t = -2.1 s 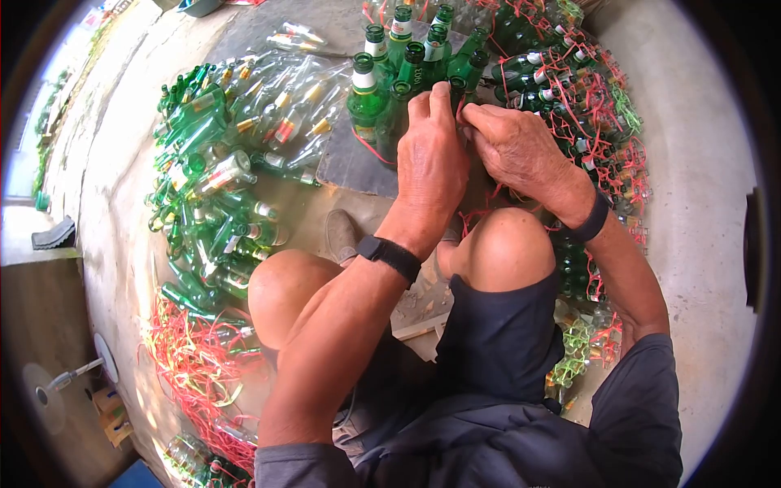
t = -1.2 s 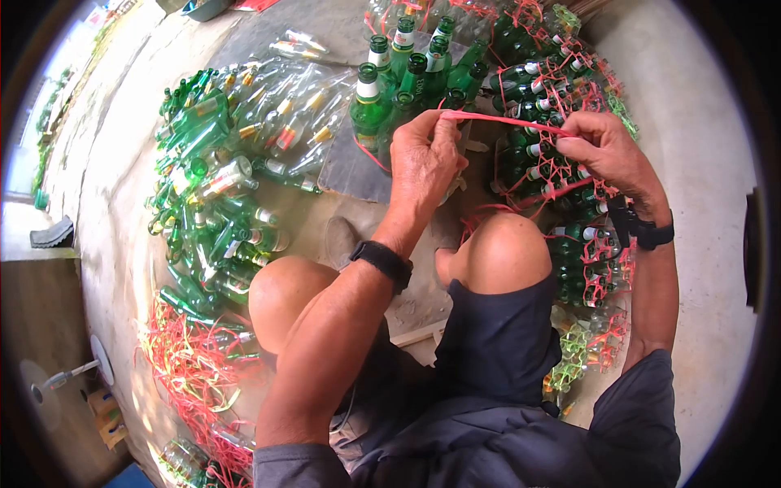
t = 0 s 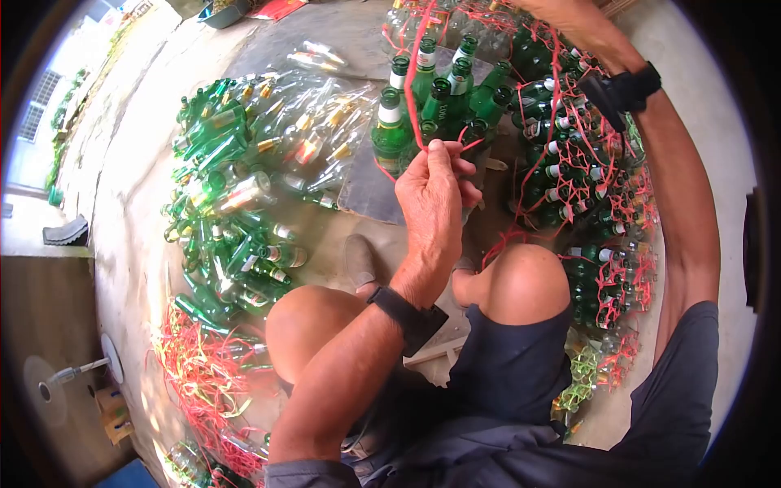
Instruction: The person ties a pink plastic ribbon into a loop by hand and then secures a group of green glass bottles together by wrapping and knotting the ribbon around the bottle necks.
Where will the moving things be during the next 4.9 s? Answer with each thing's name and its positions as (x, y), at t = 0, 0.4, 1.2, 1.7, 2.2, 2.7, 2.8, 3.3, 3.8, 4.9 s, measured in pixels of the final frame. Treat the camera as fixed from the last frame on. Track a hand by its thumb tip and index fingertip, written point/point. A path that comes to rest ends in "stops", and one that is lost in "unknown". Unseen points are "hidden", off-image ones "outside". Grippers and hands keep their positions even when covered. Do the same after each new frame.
pink plastic ribbon: (414, 116) (372, 115) (391, 122) (395, 129) (396, 133) (432, 150) (432, 149) (423, 147) (426, 145) (427, 142)
left hand: (438, 141)/(463, 150) (418, 141)/(445, 150) (412, 139)/(435, 159) (411, 138)/(432, 158) (412, 138)/(431, 159) (411, 137)/(429, 160) (410, 137)/(426, 158) (443, 158)/(443, 164) (480, 148)/(463, 130) (476, 145)/(461, 132)
right hand: outside (409, 25)/(418, 26) (412, 32)/(436, 37) (440, 31)/(459, 32) (475, 45)/(483, 55) (504, 62)/(493, 61) (509, 68)/(495, 61) (501, 82)/(504, 77) (501, 81)/(514, 84) (499, 123)/(523, 104)

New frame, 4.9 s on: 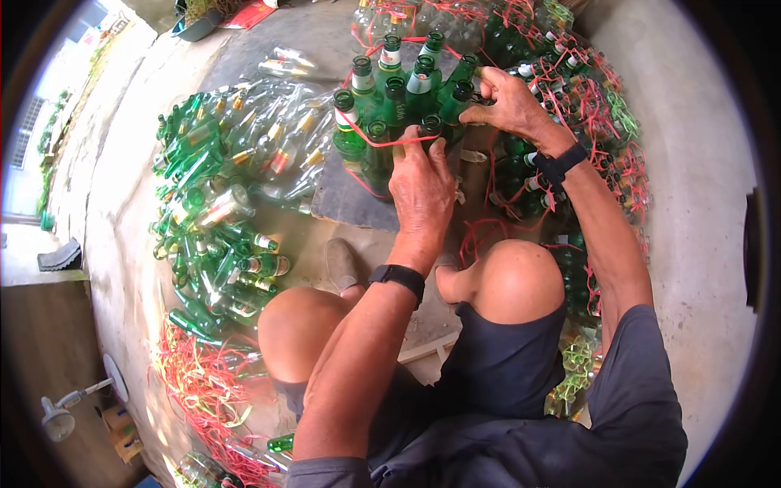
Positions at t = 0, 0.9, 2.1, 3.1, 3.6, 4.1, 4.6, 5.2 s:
right hand: (464, 116)/(488, 94) (461, 113)/(476, 109) (444, 169)/(455, 170) (409, 121)/(421, 117) (417, 111)/(438, 101) (428, 107)/(440, 99) (456, 117)/(465, 120) (457, 143)/(458, 142)

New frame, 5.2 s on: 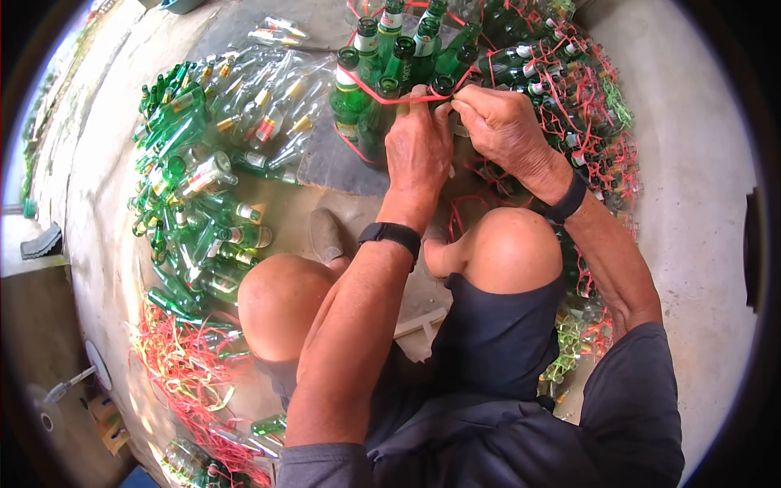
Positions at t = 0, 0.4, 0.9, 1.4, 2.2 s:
pink plastic ribbon: (394, 101) (393, 101) (395, 101) (407, 101) (447, 89)
left hand: (446, 106)/(423, 86) (445, 108)/(425, 87) (432, 113)/(422, 103) (442, 110)/(448, 119) (429, 107)/(428, 110)
right hand: (462, 104)/(463, 104) (464, 114)/(474, 120) (455, 133)/(468, 137) (446, 176)/(448, 176) (615, 207)/(609, 199)

